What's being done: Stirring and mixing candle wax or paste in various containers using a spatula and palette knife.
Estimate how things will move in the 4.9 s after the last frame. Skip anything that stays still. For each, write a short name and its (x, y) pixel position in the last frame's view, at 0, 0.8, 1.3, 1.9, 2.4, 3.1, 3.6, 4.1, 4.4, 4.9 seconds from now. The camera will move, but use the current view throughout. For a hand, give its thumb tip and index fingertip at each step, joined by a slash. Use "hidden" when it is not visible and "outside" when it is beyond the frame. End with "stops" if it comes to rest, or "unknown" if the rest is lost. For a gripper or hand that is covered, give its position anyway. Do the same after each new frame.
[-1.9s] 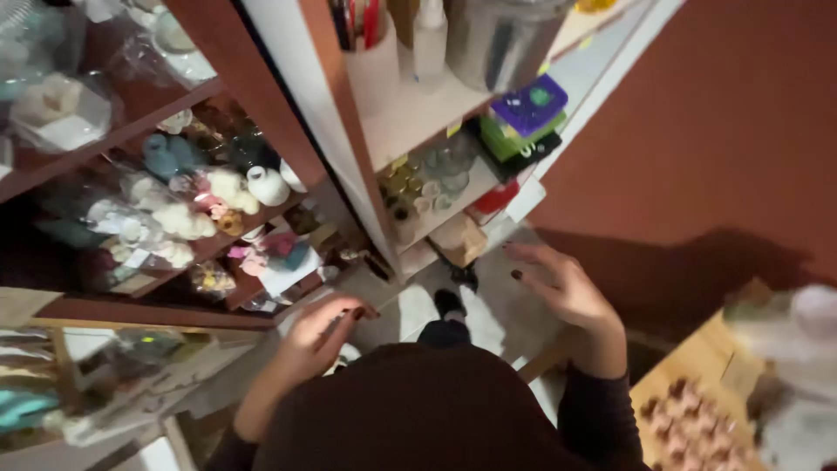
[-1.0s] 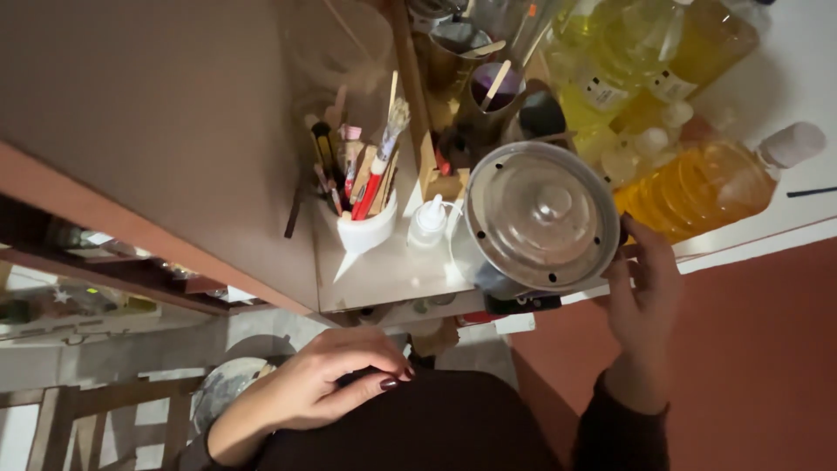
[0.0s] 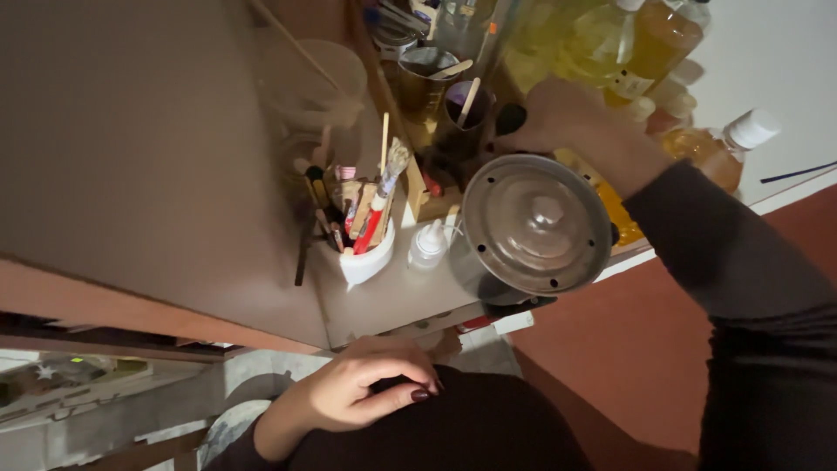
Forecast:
white can with dark green wax: (510, 124) (525, 58) (543, 64) (520, 89) (518, 139) (518, 139) (518, 139) (518, 139) (518, 139) hidden
gold spouted tin can with white wax: (425, 80) (425, 80) (425, 80) (425, 80) (421, 69) (411, 58) (466, 98) (634, 218) outside outside
wooden stick with pink tip: (451, 69) (451, 69) (451, 69) (451, 69) (443, 70) (432, 72) (482, 99) (597, 163) outside outside
left hand: (421, 395)/(428, 386) (406, 384)/(412, 377) (404, 383)/(411, 374) (393, 388)/(401, 379) (395, 400)/(401, 393) (380, 401)/(384, 394) (388, 408)/(393, 401) (430, 452)/(438, 449) outside outside
right hand: (495, 149)/(544, 128) (529, 98)/(544, 25) (548, 74)/(582, 44) (526, 116)/(561, 91) (449, 80)/(453, 25) (465, 88)/(455, 41) unknown

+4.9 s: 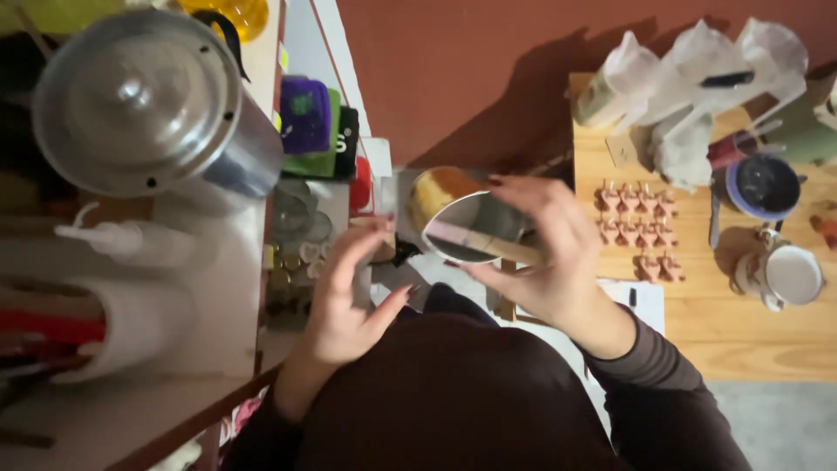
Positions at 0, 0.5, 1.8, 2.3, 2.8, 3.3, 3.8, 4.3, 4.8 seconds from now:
gold spouted tin can with white wax: (460, 217) (475, 238) (466, 230) (469, 233) (467, 233) (452, 247) (454, 232) (446, 225) (447, 233)
wooden stick with pink tip: (484, 242) (493, 260) (504, 240) (494, 223) (495, 203) (514, 264) (465, 238) (467, 201) (486, 199)
left hand: (409, 288)/(387, 235) (473, 262)/(451, 192) (480, 249)/(434, 189) (474, 259)/(436, 191) (465, 256)/(436, 194) (458, 231)/(427, 195) (474, 238)/(425, 177) (470, 233)/(407, 182) (466, 242)/(416, 184)
right hand: (461, 247)/(501, 186) (535, 274)/(555, 260) (549, 279)/(556, 274) (518, 240)/(524, 231) (517, 206)/(528, 194) (549, 310)/(563, 300) (485, 267)/(491, 263) (498, 209)/(508, 204) (522, 200)/(528, 202)

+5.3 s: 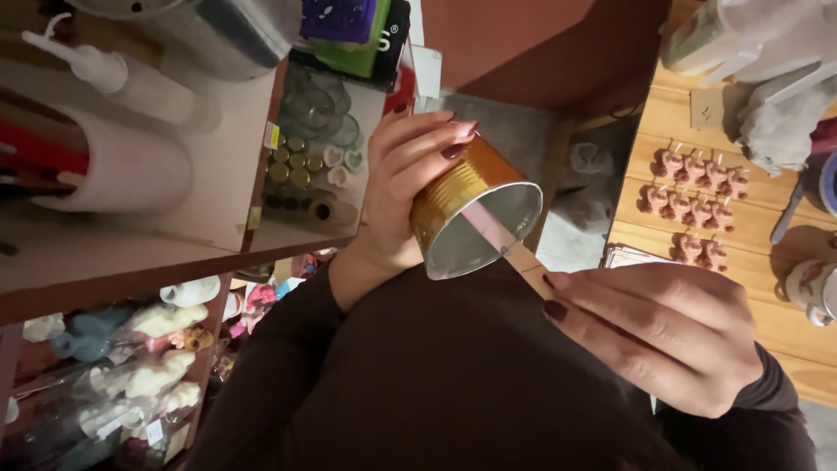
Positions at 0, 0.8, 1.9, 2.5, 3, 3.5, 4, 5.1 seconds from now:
gold spouted tin can with white wax: (473, 209) (538, 213) hidden hidden hidden (746, 323) stops
wooden stick with pink tip: (510, 249) (542, 224) hidden hidden hidden hidden (829, 345) (829, 345)
gold tin can with purple wax: hidden hidden outside outside outside (651, 280) outside outside
wooden stick with purple tip: hidden hidden outside outside outside (611, 321) hidden outside
left hand: (485, 191)/(449, 159) (515, 263)/(516, 161) (425, 239)/(434, 237) (368, 222)/(380, 210) (364, 238)/(376, 221) (457, 228)/(478, 208) (534, 236)/(539, 241) (549, 214)/(554, 218)
right hand: (560, 318)/(560, 305) (543, 256)/(587, 162) (556, 145)/(592, 79) outside (181, 58)/outside (529, 283)/(665, 237) (835, 412)/outside (751, 249)/(757, 245)

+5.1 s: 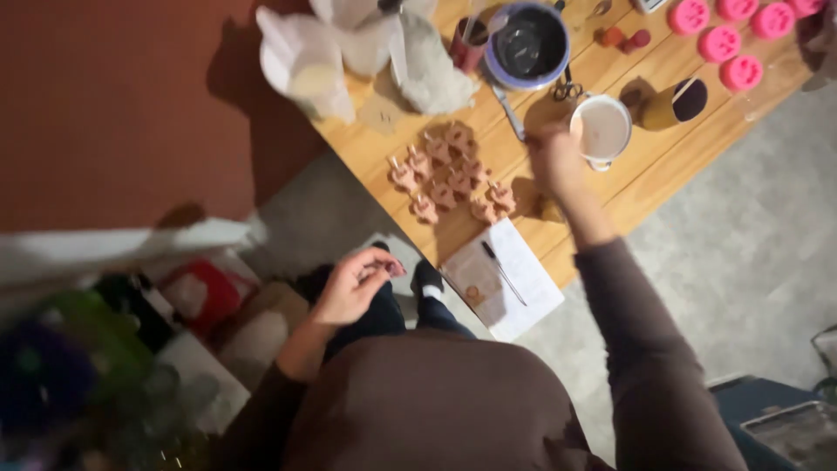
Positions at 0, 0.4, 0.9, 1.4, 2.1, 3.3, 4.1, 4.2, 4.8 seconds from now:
gold spouted tin can with white wax: (552, 207) (552, 207) (552, 207) (552, 207) (531, 189) (586, 205) (582, 216) (583, 213) (584, 209)
wooden stick with pink tip: (575, 197) (575, 197) (575, 197) (575, 197) (615, 155) (662, 142) stops
metal table knife: (509, 113) (505, 119) (512, 134) (635, 192) (706, 189) (595, 269) (569, 242) (570, 241) (587, 243)
left hand: (386, 268)/(393, 266) (334, 250)/(342, 249) (393, 240)/(401, 238) (518, 221)/(511, 165) (527, 220)/(513, 167) (531, 229)/(532, 168) (534, 233)/(525, 178) (535, 230)/(525, 176) (538, 225)/(526, 174)
right hand: (533, 139)/(534, 132) (511, 141)/(514, 142) (519, 167)/(526, 164) (620, 255)/(622, 252) (623, 183)/(618, 186) (606, 319)/(579, 255) (614, 312)/(583, 244) (613, 314)/(584, 247) (620, 343)/(590, 267)

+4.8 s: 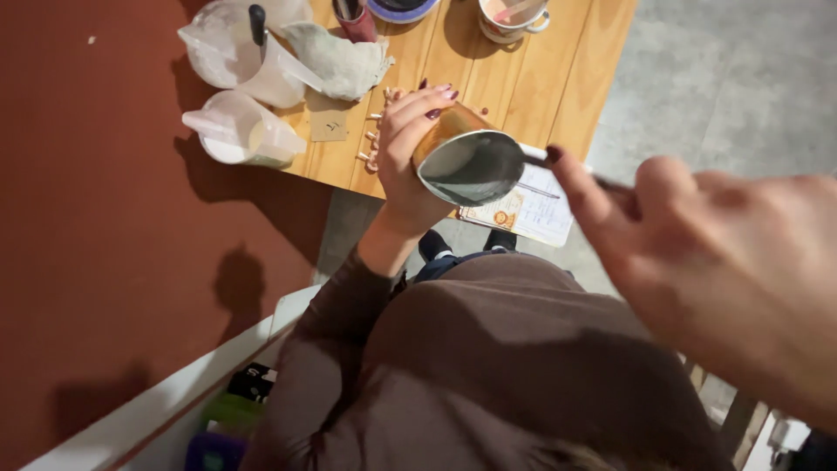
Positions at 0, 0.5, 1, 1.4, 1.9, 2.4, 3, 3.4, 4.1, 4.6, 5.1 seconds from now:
gold spouted tin can with white wax: (467, 160) (491, 133) (507, 149) hidden hidden (452, 184) hidden hidden (443, 208) (448, 210) (457, 208)
metal table knife: (539, 158) (580, 165) (541, 134) (538, 129) (544, 141) (534, 152) (525, 154) (540, 156) (526, 196) (506, 196) (483, 194)
left hand: (498, 151)/(434, 119) (505, 151)/(443, 108) (508, 154)/(452, 114) (509, 153)/(450, 106) (510, 162)/(461, 107) (506, 156)/(444, 114) (511, 171)/(448, 117) (517, 172)/(458, 114) (474, 243)/(480, 139) (483, 244)/(502, 158) (487, 248)/(499, 168)
right hand: (642, 245)/(567, 174) (621, 212)/(569, 140) (644, 166)/(578, 117) (621, 175)/(572, 126) (622, 188)/(586, 134) (609, 192)/(571, 146) (612, 177)/(566, 147) (626, 199)/(574, 157) (620, 256)/(555, 192) (598, 255)/(548, 190) (546, 243)/(587, 243)

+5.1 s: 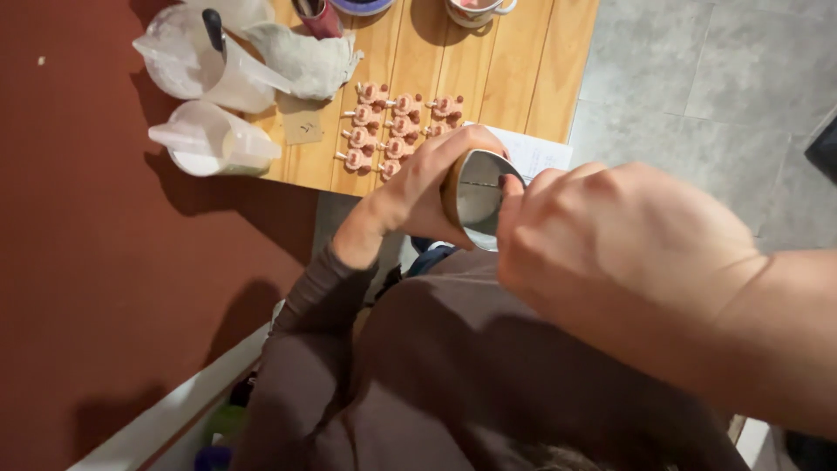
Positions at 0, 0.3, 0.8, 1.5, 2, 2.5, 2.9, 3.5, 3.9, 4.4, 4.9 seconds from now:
gold spouted tin can with white wax: (479, 198) (472, 183) (474, 183) (470, 190) (472, 175) (470, 157) (472, 151) (478, 161) (493, 181) (498, 186) (503, 240)
metal table knife: (489, 184) (487, 172) (515, 175) (494, 172) (528, 173) (521, 185) (517, 178) (598, 169) (615, 217) (603, 250) (635, 288)
left hand: (492, 239)/(504, 158) (493, 228)/(488, 146) (498, 213)/(473, 137) (504, 218)/(470, 143) (512, 193)/(458, 127) (508, 163)/(425, 125) (500, 152)/(426, 118) (510, 186)/(457, 118) (512, 197)/(467, 138) (521, 205)/(486, 144) (515, 251)/(502, 202)
right hand: (554, 232)/(596, 232) (561, 205)/(556, 174) (611, 239)/(572, 174) (582, 227)/(539, 156) (632, 246)/(565, 176) (602, 213)/(543, 163) (599, 215)/(539, 167) (641, 203)/(637, 176) (623, 219)/(625, 206) (598, 226)/(591, 227) (598, 245)/(593, 248)

